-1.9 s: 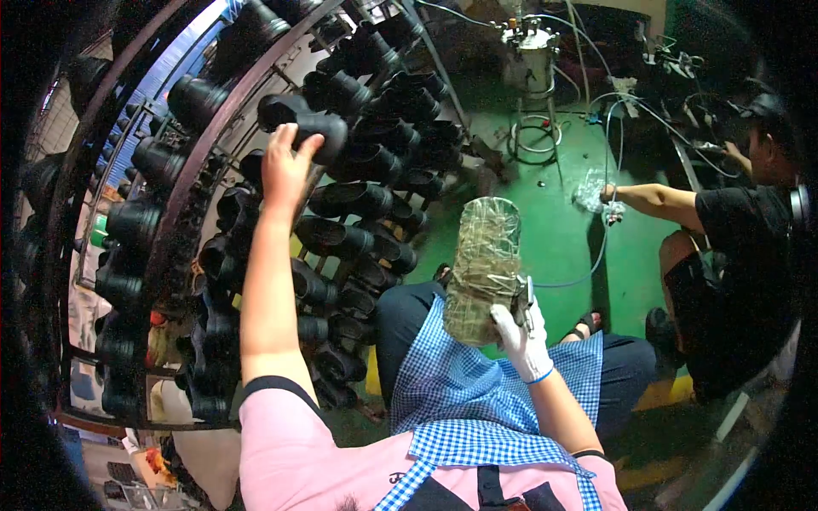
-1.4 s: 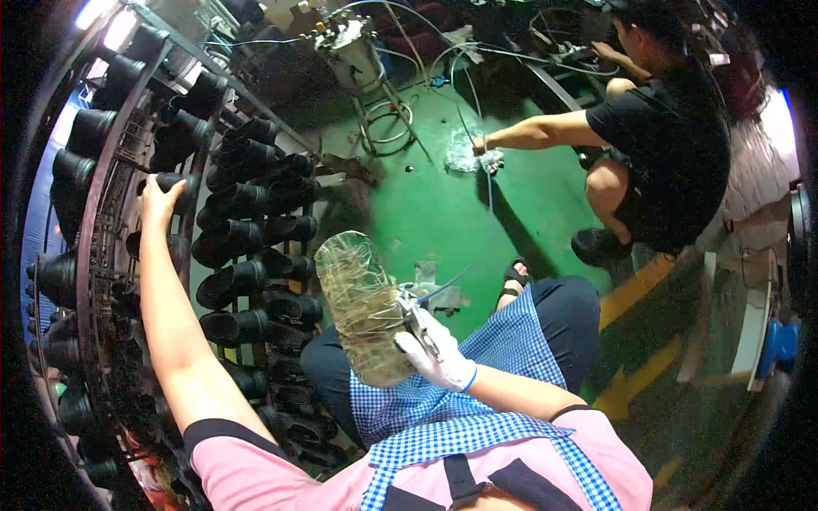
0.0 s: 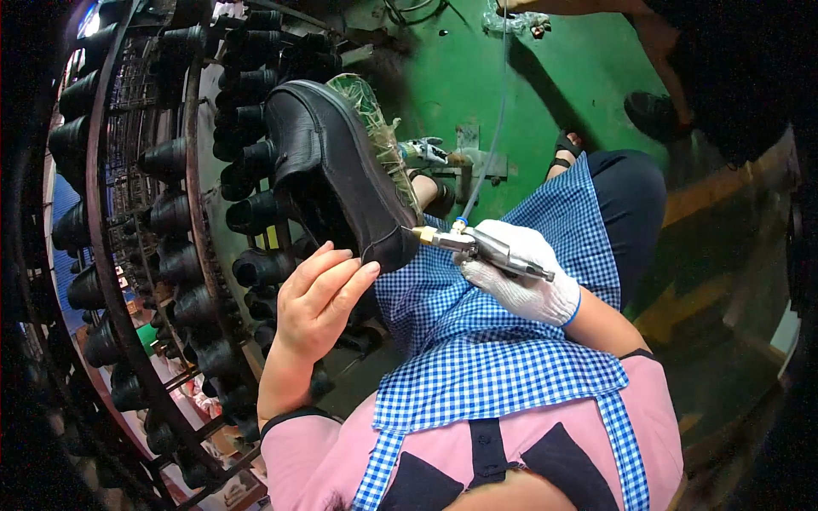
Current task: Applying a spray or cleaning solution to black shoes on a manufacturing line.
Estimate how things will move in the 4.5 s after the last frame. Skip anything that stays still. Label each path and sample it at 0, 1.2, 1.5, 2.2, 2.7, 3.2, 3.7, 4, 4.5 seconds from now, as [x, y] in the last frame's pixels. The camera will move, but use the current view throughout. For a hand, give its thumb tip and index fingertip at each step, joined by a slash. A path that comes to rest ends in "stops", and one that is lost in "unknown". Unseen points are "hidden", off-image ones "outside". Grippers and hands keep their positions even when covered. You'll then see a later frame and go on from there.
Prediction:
metal spray gun with hose: [486, 249] [489, 148] [429, 151] [455, 255] [490, 175] [446, 171] [489, 186] [488, 189] [477, 204]
black leather slip-on shoe: [343, 172] [380, 151] [350, 169] [331, 170] [350, 179] [347, 176] [352, 178] [351, 175] [345, 175]
left hand: [361, 283]/[375, 266] [405, 89]/[384, 64] [342, 55]/[313, 53] [265, 134]/[275, 116] [290, 194]/[306, 163] [291, 190]/[306, 162] [296, 189]/[310, 160] [299, 191]/[312, 163] [294, 187]/[306, 159]
right hand: [462, 270]/[462, 256] [461, 160]/[472, 151] [407, 163]/[419, 156] [433, 269]/[449, 252] [463, 202]/[467, 177] [422, 206]/[424, 157] [475, 214]/[476, 179] [469, 217]/[465, 177] [460, 232]/[460, 204]

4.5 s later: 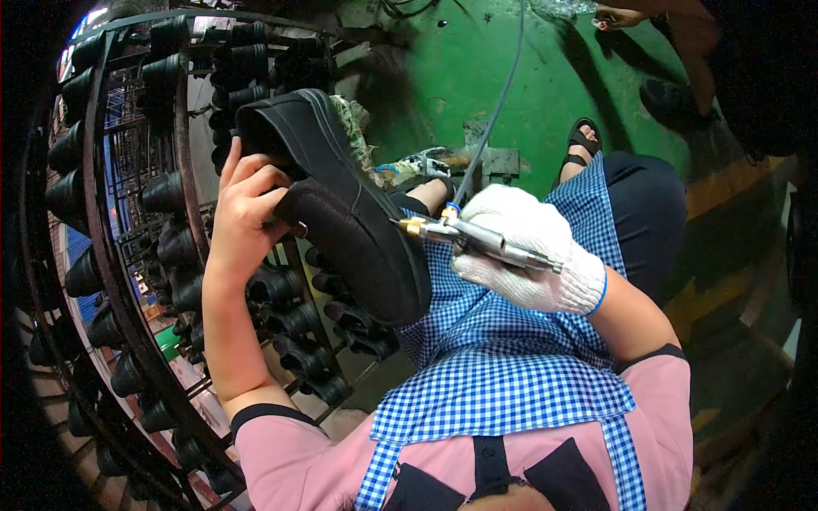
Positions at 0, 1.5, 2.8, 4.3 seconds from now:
metal spray gun with hose: [476, 239] [452, 175] [439, 131] [474, 193]
black leather slip-on shoe: [339, 204] [321, 170] [326, 168] [311, 214]
left hand: [288, 219]/[296, 192] [328, 231]/[326, 210] [333, 239]/[332, 206] [262, 180]/[307, 154]
right hand: [457, 270]/[456, 240] [442, 186]/[446, 171] [413, 153]/[416, 130] [453, 214]/[452, 199]

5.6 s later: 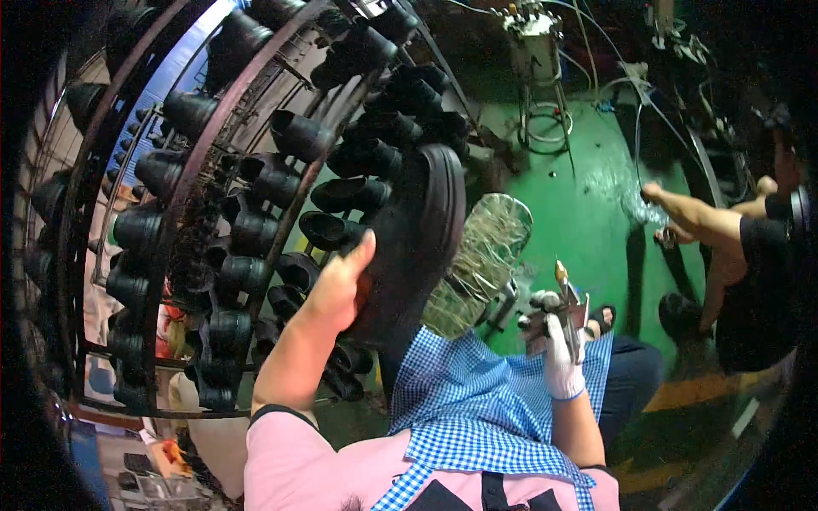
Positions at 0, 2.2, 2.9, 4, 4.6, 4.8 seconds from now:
metal spray gun with hose: [570, 313] [523, 306] [518, 289] [521, 376] [562, 330] [565, 293]
black leather slip-on shoe: [406, 249] [342, 95] stops
black leather slip-on shoe: [358, 55] [460, 250] [452, 249] [457, 263] [513, 271] [502, 261]
left hand: [367, 232]/[395, 232] [412, 343]/[434, 334] [406, 338]/[431, 336] [444, 340]/[469, 333] [516, 280]/[537, 254] [526, 236]/[533, 208]
right hand: [545, 314]/[545, 292] [513, 316]/[517, 307] [497, 293]/[503, 281] [502, 383]/[511, 375] [543, 337]/[553, 327] [548, 297]/[554, 291]

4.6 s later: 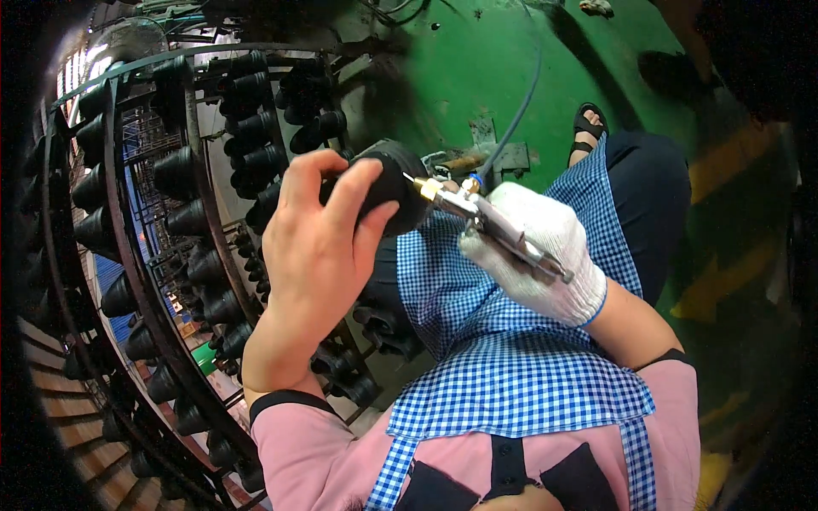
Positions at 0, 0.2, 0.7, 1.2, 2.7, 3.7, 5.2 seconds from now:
metal spray gun with hose: [486, 220] [456, 173] [400, 177] [432, 255] [522, 246] [456, 147] [446, 212]
black leather slip-on shoe: [381, 192] [358, 194] [333, 216] [340, 220] [367, 208] [365, 189] [361, 190]
left hand: [381, 205]/[370, 167] [356, 150]/[329, 122] [307, 118]/[275, 118] [283, 128]/[261, 133] [315, 244]/[274, 234] [354, 296]/[338, 291] [335, 237]/[337, 214]
right hand: [462, 246]/[471, 222] [429, 197]/[441, 179] [385, 196]/[403, 185] [415, 273]/[430, 261] [490, 268]/[502, 252] [427, 165]/[432, 142] [436, 226]/[436, 206]

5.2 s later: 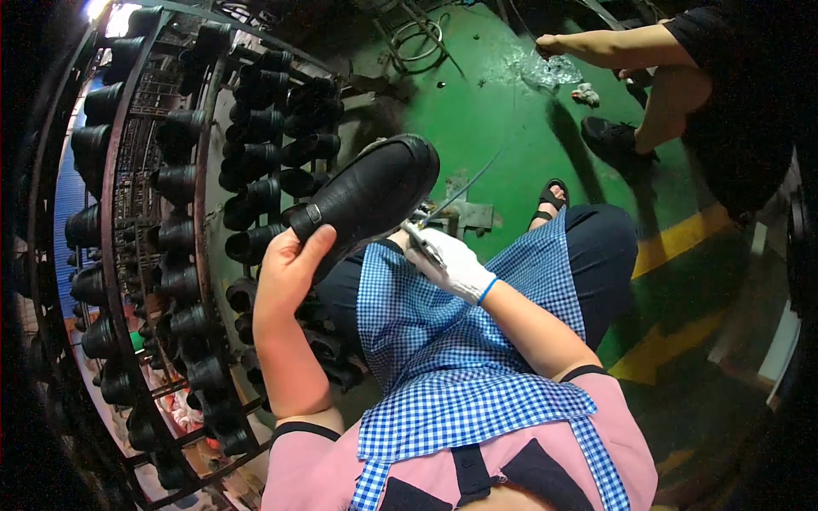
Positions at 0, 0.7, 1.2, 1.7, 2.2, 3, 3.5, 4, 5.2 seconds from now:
metal spray gun with hose: [422, 243] [458, 155] [462, 156] [519, 191] [498, 200] [425, 198] [429, 204] [405, 218] [422, 219]
black leather slip-on shoe: [364, 198] [359, 228] [361, 229] [360, 224] [354, 213] [197, 67] hidden hidden hidden
black leather slip-on shoe: [210, 43] [210, 43] [210, 43] [210, 43] [210, 43] [210, 43] [210, 43] [184, 47] [342, 216]
left hand: [331, 232]/[333, 215] [321, 264]/[325, 237] [326, 263]/[327, 241] [315, 259]/[319, 239] [309, 258]/[322, 245] [161, 78]/[181, 71] [206, 31]/[184, 38] [199, 42]/[186, 41] [355, 324]/[340, 314]
right hand: [411, 253]/[414, 236] [425, 162]/[425, 162] [424, 190]/[425, 153] [472, 208]/[473, 165] [468, 217]/[460, 178] [392, 233]/[406, 196] [404, 231]/[413, 199] [379, 230]/[385, 206] [411, 227]/[415, 206]

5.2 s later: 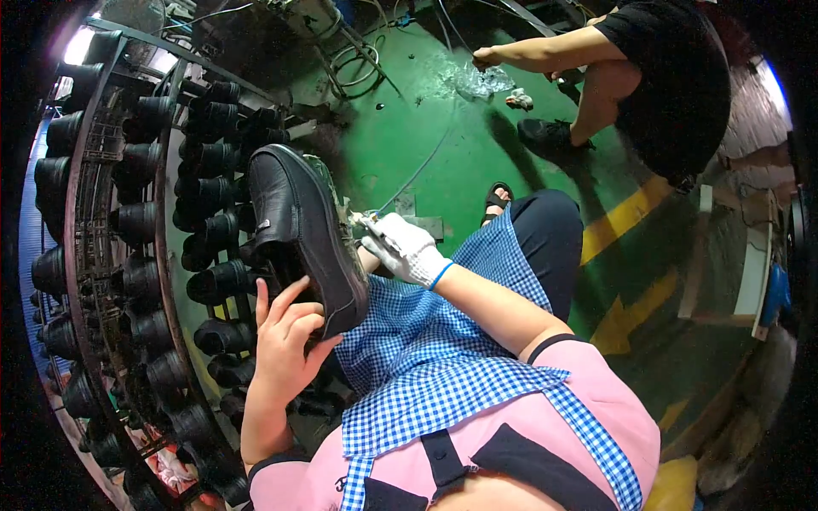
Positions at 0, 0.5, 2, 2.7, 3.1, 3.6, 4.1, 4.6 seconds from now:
metal spray gun with hose: [377, 234] [428, 257] [443, 253] [364, 213] [368, 276] [417, 304] [465, 290] [461, 267]
black leather slip-on shoe: [307, 236] [309, 234] [370, 207] [312, 206] [304, 226] [314, 230] [323, 262] [326, 239]
left hand: [334, 337]/[319, 327] [326, 341]/[342, 316] [358, 230]/[355, 189] [295, 139]/[260, 138] [275, 141]/[241, 148] [239, 206]/[240, 169] [247, 259]/[246, 212] [272, 276]/[240, 241]
right hand: [368, 243]/[369, 223] [411, 268]/[396, 251] [422, 269]/[429, 250] [349, 226]/[355, 215] [357, 290]/[368, 277] [409, 321]/[414, 305] [451, 310]/[459, 295] [441, 285]/[450, 269]

